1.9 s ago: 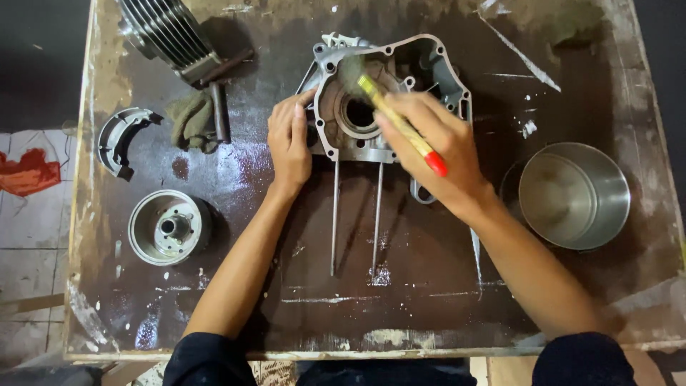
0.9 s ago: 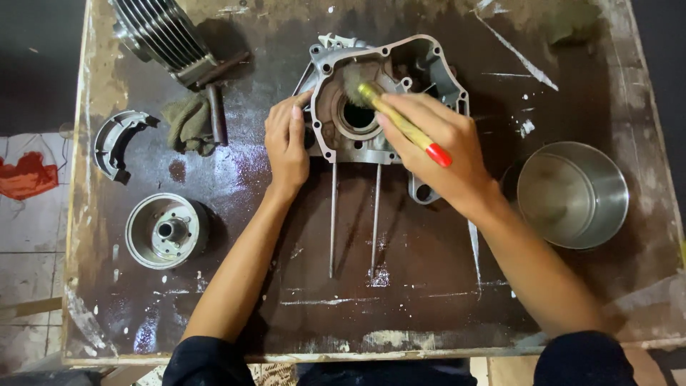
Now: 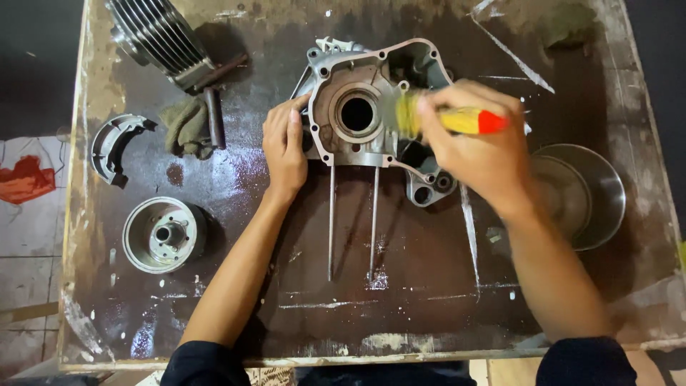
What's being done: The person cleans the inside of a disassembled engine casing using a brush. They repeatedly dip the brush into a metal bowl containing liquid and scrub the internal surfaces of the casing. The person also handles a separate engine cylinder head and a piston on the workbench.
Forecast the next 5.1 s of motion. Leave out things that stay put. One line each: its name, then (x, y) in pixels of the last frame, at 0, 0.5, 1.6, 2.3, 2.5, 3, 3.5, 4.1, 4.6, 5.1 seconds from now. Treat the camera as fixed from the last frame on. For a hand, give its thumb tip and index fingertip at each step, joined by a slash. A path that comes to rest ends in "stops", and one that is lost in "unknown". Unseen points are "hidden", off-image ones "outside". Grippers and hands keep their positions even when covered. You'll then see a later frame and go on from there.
yellow paintbrush with red tip: (442, 118) (432, 129) (391, 145) (399, 126) (403, 118) (416, 126) (409, 151) (387, 135) (388, 138) (387, 144)
right hand: (410, 114)/(413, 120) (405, 119)/(418, 127) (372, 137)/(382, 145) (388, 112)/(393, 120) (393, 107)/(395, 114) (404, 110)/(413, 124) (386, 134)/(394, 145) (369, 133)/(374, 132) (371, 132)/(383, 137) (370, 143)/(380, 145)

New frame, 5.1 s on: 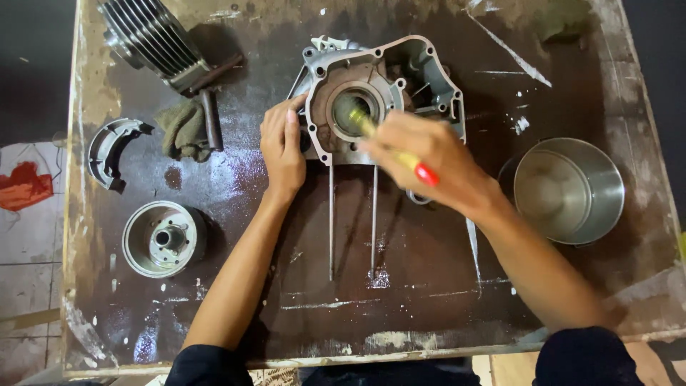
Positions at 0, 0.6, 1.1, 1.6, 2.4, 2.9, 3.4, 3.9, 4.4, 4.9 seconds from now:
yellow paintbrush with red tip: (385, 142) (395, 146) (597, 102) (634, 176) (472, 158) (468, 123) (480, 122) (481, 135) (493, 133) (493, 121)
right hand: (368, 141)/(378, 143) (370, 154)/(384, 167) (570, 62)/(578, 99) (618, 154)/(632, 174) (465, 124)/(481, 147) (456, 87)/(465, 112) (475, 89)/(485, 118) (475, 95)/(484, 129) (472, 109)/(483, 138) (467, 93)/(480, 125)

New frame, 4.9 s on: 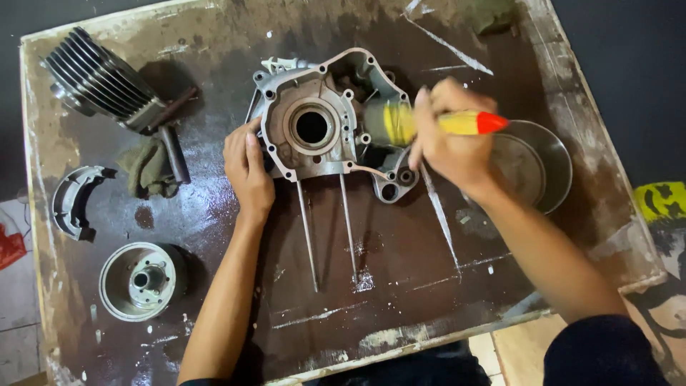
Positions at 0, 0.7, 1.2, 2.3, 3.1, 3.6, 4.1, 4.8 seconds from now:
yellow paintbrush with red tip: (434, 123) (398, 109) (381, 171) (336, 159) (320, 145) (369, 146) (412, 126) (406, 112)
right hand: (406, 101)/(424, 129) (387, 84)/(403, 106) (366, 142)/(387, 160) (317, 153)/(332, 172) (296, 126)/(313, 149) (339, 130)/(358, 150) (394, 95)/(411, 123) (389, 91)/(407, 113)

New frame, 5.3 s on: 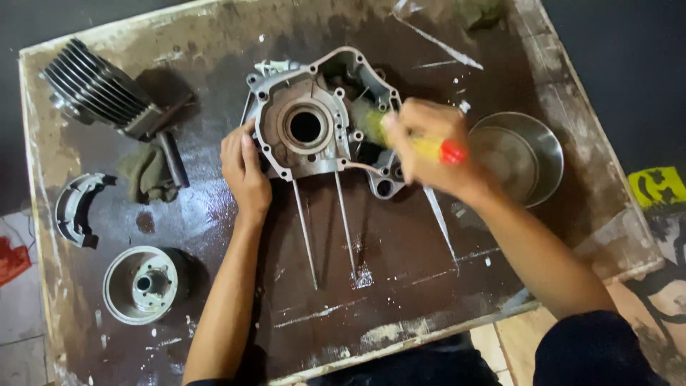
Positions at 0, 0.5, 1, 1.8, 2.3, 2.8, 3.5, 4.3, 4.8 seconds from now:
yellow paintbrush with red tip: (411, 137) (432, 127) (449, 123) (400, 160) (374, 138) (570, 164) (390, 208) (377, 238) (349, 234)
right hand: (397, 110)/(413, 133) (417, 104)/(429, 130) (436, 102)/(454, 129) (379, 138)/(395, 154) (346, 132)/(362, 152) (549, 137)/(564, 160) (372, 196)/(400, 212) (366, 245)/(365, 240) (333, 238)/(350, 240)

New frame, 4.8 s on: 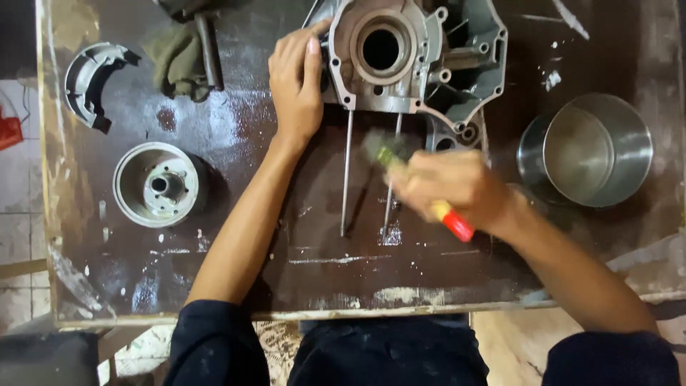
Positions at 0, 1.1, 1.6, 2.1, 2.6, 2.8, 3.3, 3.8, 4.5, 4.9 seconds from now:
yellow paintbrush with red tip: (417, 186) (375, 251) (379, 214) (399, 171) (448, 171) (443, 205) (481, 216) outside (434, 36) (454, 60)
right hand: (397, 185)/(416, 193) (373, 260)/(370, 255) (365, 216)/(360, 216) (383, 185)/(400, 187) (425, 173)/(448, 182) (420, 206)/(436, 215) (459, 221)/(453, 214) outside (405, 26)/(415, 55) (415, 44)/(427, 68)

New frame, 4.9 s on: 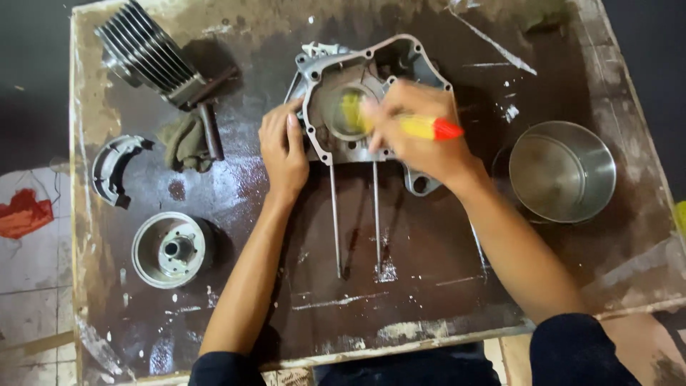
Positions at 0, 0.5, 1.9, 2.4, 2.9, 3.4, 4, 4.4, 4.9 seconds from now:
yellow paintbrush with red tip: (394, 120) (406, 122) outside outside outside outside outside (409, 111) (393, 97)
aluminium engine casing with two long studs: (372, 106) (379, 112) (397, 161) (370, 160) (359, 126) (386, 127) (382, 123) (379, 123) (373, 124)
left hand: (292, 118)/(299, 103) (312, 191)/(376, 204) (431, 79)/(439, 100) (233, 55)/(284, 47) (241, 157)/(251, 138) (289, 208)/(285, 186) (328, 130)/(319, 99) (333, 132)/(330, 104) (330, 130)/(329, 97)
right hand: (362, 113)/(376, 129) (375, 115)/(395, 124) outside outside/(675, 102) unknown

